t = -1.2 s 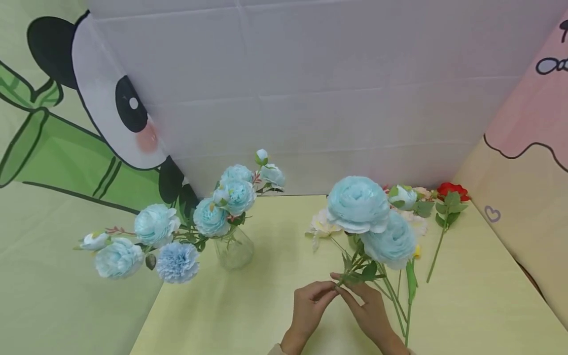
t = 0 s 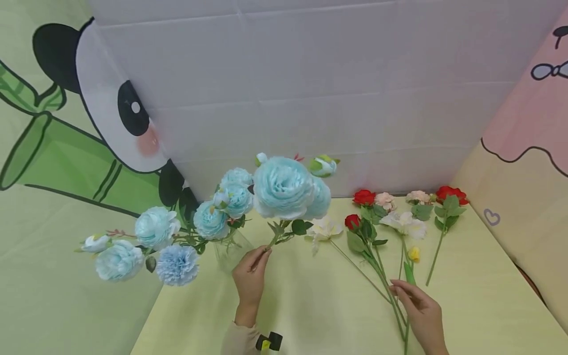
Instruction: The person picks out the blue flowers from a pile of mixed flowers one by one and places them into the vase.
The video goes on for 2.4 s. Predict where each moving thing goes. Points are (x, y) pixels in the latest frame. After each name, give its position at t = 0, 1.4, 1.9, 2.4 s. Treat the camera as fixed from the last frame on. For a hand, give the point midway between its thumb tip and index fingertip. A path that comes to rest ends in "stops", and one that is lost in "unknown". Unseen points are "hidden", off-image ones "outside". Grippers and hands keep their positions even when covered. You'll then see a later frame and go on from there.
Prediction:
light blue peony stem: (288, 202) (217, 208) hidden hidden
left hand: (262, 249) (220, 224) unknown

